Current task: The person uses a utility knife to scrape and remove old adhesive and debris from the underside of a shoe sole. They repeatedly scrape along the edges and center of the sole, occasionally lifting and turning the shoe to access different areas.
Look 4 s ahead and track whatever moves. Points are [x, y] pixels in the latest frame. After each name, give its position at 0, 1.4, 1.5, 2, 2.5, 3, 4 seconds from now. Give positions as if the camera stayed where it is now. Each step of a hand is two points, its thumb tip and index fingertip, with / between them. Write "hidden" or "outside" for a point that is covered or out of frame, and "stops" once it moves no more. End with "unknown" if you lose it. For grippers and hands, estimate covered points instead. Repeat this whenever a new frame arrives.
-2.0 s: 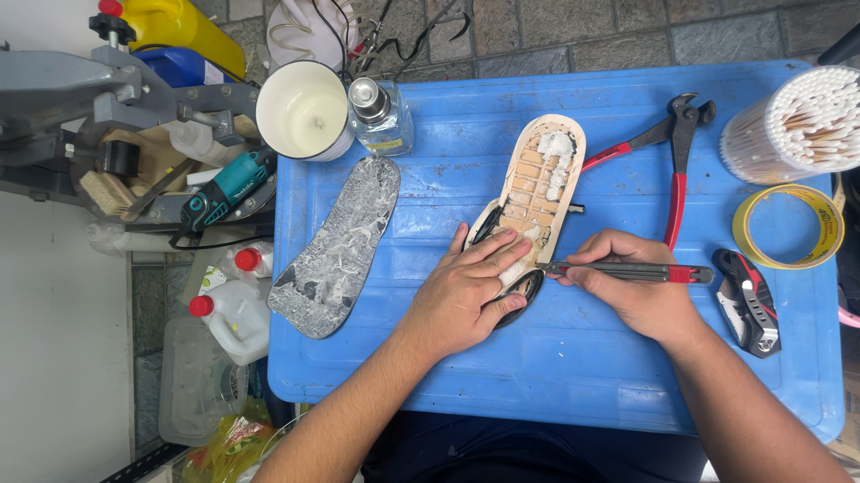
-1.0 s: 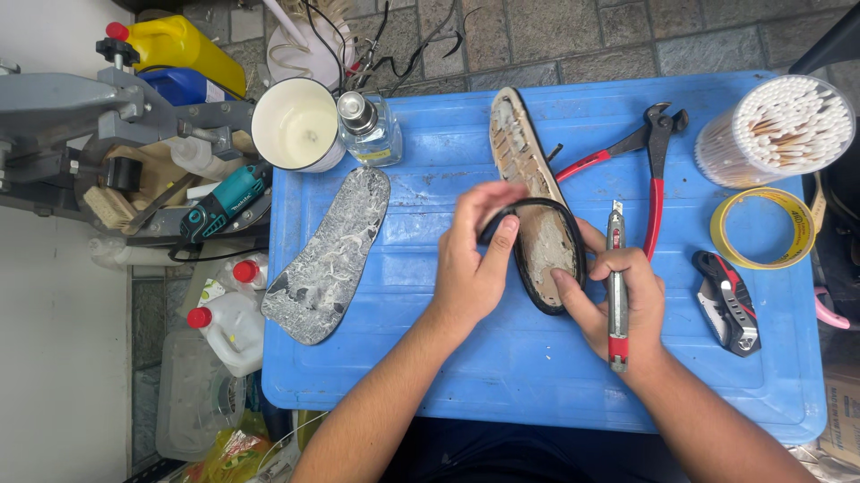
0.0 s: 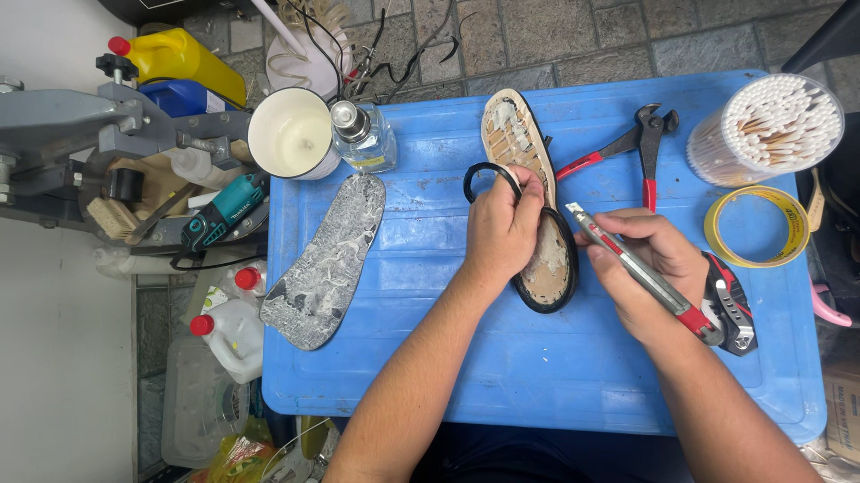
gray and red utility knife: [648, 276] [646, 283] [646, 284] [639, 300] [637, 308] [631, 323] [629, 345]
right hand: [596, 248]/[601, 224] [597, 239]/[589, 225] [596, 240]/[589, 228] [590, 252]/[588, 243] [591, 262]/[587, 252] [589, 275]/[589, 263] [588, 298]/[590, 287]

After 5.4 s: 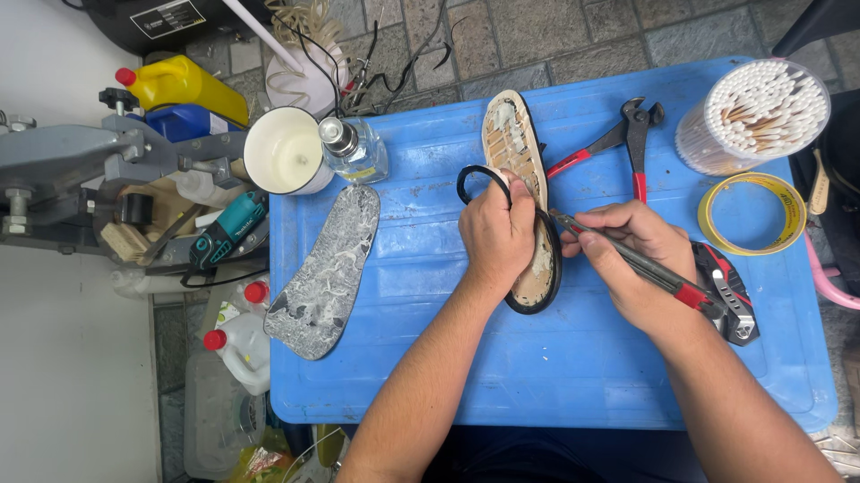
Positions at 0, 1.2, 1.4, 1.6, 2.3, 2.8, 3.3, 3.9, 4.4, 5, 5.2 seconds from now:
gray and red utility knife: [640, 264] [617, 312] [618, 312] [620, 316] [619, 335] [621, 345] [628, 354] [631, 272] [631, 272] [613, 296] [611, 308]
right hand: [584, 235]/[580, 221] [571, 269]/[577, 260] [573, 270]/[579, 262] [576, 274]/[580, 267] [577, 295]/[583, 285] [579, 305]/[583, 296] [588, 314]/[591, 303] [579, 244]/[576, 228] [579, 243]/[577, 229] [565, 258]/[574, 250] [566, 266]/[575, 256]

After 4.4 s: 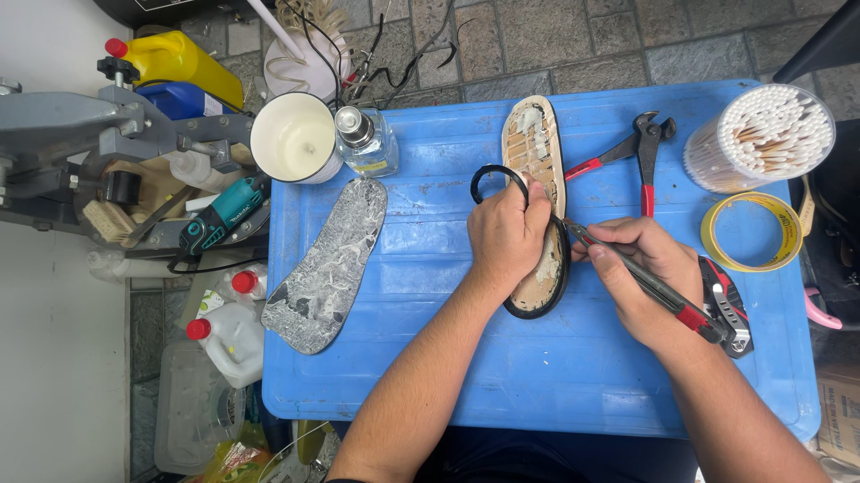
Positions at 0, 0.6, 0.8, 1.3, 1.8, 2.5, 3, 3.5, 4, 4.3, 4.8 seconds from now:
gray and red utility knife: [645, 280] [626, 303] [624, 315] [622, 332] [619, 358] [646, 284] [638, 288] [631, 315] [628, 343] [625, 355] [624, 363]
right hand: [595, 249]/[592, 236] [580, 263]/[588, 256] [580, 271]/[589, 262] [583, 290]/[595, 285] [578, 314]/[592, 308] [598, 249]/[596, 235] [595, 254]/[595, 248] [590, 275]/[597, 270] [589, 299]/[595, 294] [585, 312]/[592, 307] [584, 317]/[590, 314]

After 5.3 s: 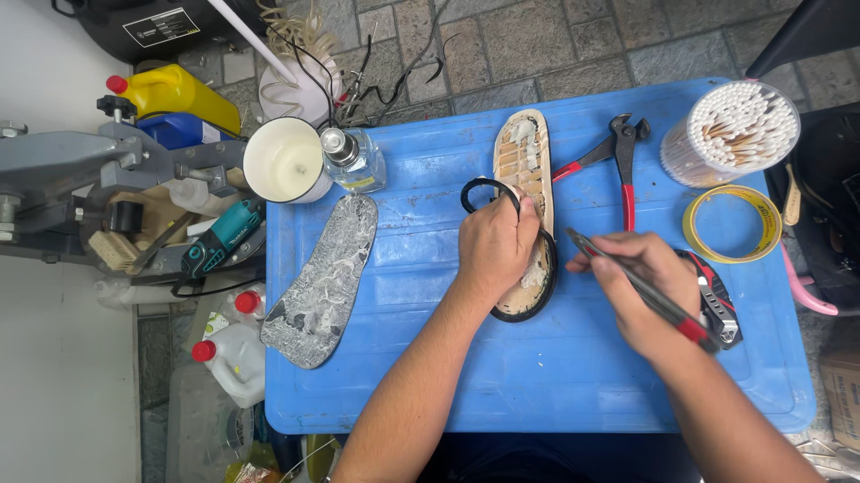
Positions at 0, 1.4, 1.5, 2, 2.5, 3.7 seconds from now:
beige shoe sole with black trim: [524, 215] [524, 213] [524, 212] [525, 213] [524, 215] [466, 223]
gray and red utility knife: [645, 291] [606, 322] [604, 326] [603, 356] [598, 368] [573, 241]
left hand: [531, 201]/[523, 210] [534, 204]/[533, 203] [535, 205]/[531, 202] [531, 202]/[529, 198] [529, 203]/[527, 200] [485, 212]/[469, 212]
right hand: [598, 263]/[600, 250] [563, 285]/[573, 280] [565, 290]/[573, 286] [563, 312]/[569, 307] [559, 326]/[568, 324] [552, 225]/[563, 195]

